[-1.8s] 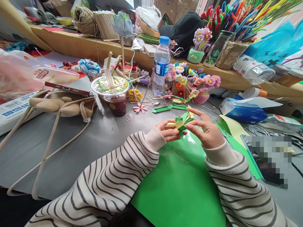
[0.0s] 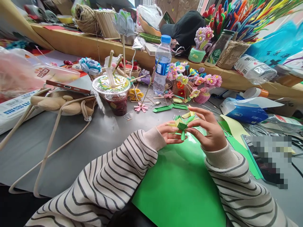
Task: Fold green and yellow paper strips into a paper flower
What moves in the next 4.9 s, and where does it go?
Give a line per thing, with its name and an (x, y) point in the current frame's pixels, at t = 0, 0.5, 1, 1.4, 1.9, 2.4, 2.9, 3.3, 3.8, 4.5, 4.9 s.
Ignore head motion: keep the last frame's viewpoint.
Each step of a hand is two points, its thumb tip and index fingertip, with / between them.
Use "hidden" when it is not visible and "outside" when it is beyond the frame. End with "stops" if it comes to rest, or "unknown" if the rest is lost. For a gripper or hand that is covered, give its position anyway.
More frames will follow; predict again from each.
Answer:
green and yellow folded paper flower: (183, 126) (182, 130) (183, 134) (181, 126) (181, 125) (179, 121) (180, 122) (176, 122) (176, 122) (177, 121) (179, 120)
left hand: (180, 130)/(183, 124) (180, 135)/(183, 126) (183, 141)/(187, 131) (182, 133)/(181, 122) (182, 134)/(181, 123) (177, 127)/(175, 113) (174, 128)/(180, 119) (173, 126)/(175, 118) (173, 126)/(174, 118) (178, 129)/(179, 123) (180, 129)/(179, 121)
right hand: (188, 129)/(188, 128) (187, 137)/(187, 134) (186, 140)/(188, 139) (183, 134)/(185, 130) (185, 129)/(185, 129) (187, 122)/(184, 124) (182, 125)/(181, 126) (178, 124)/(180, 125) (176, 123)/(180, 124) (181, 125)/(181, 125) (182, 122)/(182, 123)

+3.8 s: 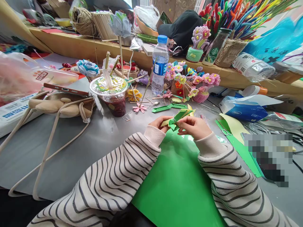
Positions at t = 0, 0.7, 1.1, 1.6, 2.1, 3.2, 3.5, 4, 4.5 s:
green and yellow folded paper flower: (174, 122) (175, 121) (177, 120) (177, 120) (168, 117) (176, 123) (175, 123) (177, 124) (176, 115)
left hand: (172, 126)/(173, 118) (176, 129)/(177, 123) (178, 129)/(177, 121) (179, 130)/(176, 118) (171, 122)/(166, 112) (177, 126)/(178, 116) (176, 127)/(178, 117) (176, 126)/(179, 119) (173, 119)/(170, 112)
right hand: (175, 123)/(178, 124) (179, 124)/(179, 125) (180, 122)/(180, 123) (181, 123)/(181, 123) (173, 125)/(174, 120) (185, 120)/(183, 119) (183, 122)/(180, 121) (187, 121)/(185, 116) (183, 123)/(185, 124)

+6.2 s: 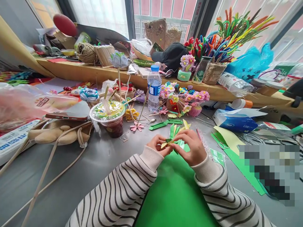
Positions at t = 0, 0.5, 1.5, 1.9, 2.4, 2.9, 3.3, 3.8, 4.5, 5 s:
green and yellow folded paper flower: (171, 138) (169, 140) (170, 142) (171, 141) (171, 140) (174, 140) (179, 145) (178, 147) (176, 149) (176, 151)
left hand: (175, 146)/(167, 143) (173, 146)/(164, 145) (177, 148)/(168, 140) (177, 150)/(168, 141) (176, 148)/(166, 143) (176, 149)/(167, 142) (179, 156)/(174, 144) (176, 158)/(174, 146) (177, 158)/(175, 149) (180, 162)/(177, 154)
right hand: (173, 144)/(174, 141) (173, 146)/(171, 142) (173, 145)/(174, 146) (176, 142)/(174, 144) (176, 143)/(174, 144) (186, 134)/(195, 122) (180, 144)/(177, 140) (177, 143)/(174, 141) (174, 143)/(181, 150) (172, 147)/(178, 152)

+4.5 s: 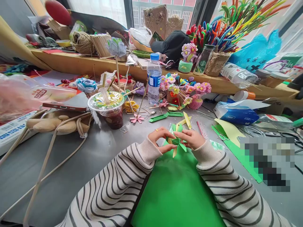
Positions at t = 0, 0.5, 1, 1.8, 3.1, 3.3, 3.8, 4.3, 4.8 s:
green and yellow folded paper flower: (176, 140) (176, 141) (174, 137) (169, 131) (169, 130) (172, 134) (171, 137) stops
left hand: (177, 147)/(175, 140) (179, 152)/(176, 144) (175, 143)/(173, 139) (169, 133)/(165, 132) (170, 134)/(166, 134) (172, 136)/(167, 136) (172, 141)/(166, 137) (172, 141)/(165, 138) (173, 144)/(165, 137)
right hand: (173, 134)/(181, 140) (172, 137)/(178, 143) (174, 130)/(175, 138) (172, 138)/(170, 129) (174, 136)/(176, 123) (178, 135)/(174, 133) (179, 136)/(174, 136) (177, 137)/(172, 137) (175, 139)/(170, 138)

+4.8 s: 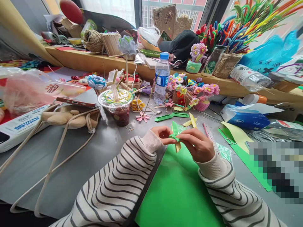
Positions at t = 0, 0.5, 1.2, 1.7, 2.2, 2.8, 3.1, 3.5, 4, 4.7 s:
green and yellow folded paper flower: (176, 137) (175, 136) (172, 143) (173, 144) (177, 142) (186, 133) (184, 129) (183, 130) stops
left hand: (179, 145)/(171, 137) (176, 143)/(171, 137) (171, 149)/(169, 142) (172, 145)/(171, 140) (175, 137)/(174, 130) (188, 137)/(187, 140) (184, 134)/(182, 133) (185, 136)/(182, 133) (187, 138)/(184, 135) (188, 139)/(187, 135)
right hand: (182, 139)/(177, 138) (181, 141)/(175, 140) (178, 145)/(172, 145) (179, 142)/(174, 143) (183, 137)/(182, 137) (196, 126)/(188, 127) (202, 130)/(187, 122) (205, 132)/(185, 126) (204, 127)/(187, 126) (196, 128)/(189, 127)

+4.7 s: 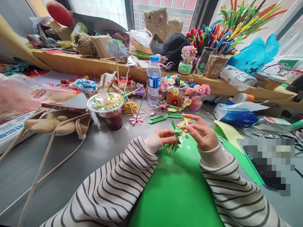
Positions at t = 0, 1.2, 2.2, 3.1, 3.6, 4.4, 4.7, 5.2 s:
green and yellow folded paper flower: (178, 132) (174, 133) (173, 131) (167, 125) (169, 126) (174, 126) (174, 125) (169, 127)
left hand: (180, 140)/(180, 136) (179, 137)/(176, 139) (176, 133)/(175, 133) (171, 130)/(170, 126) (171, 131)/(172, 127) (173, 133)/(175, 130) (172, 132)/(174, 128) (175, 132)/(173, 129)
right hand: (188, 128)/(181, 128) (182, 132)/(178, 131) (183, 131)/(176, 125) (175, 135)/(175, 136) (174, 138)/(173, 134) (178, 134)/(178, 136) (178, 134)/(177, 135) (174, 136)/(174, 134)

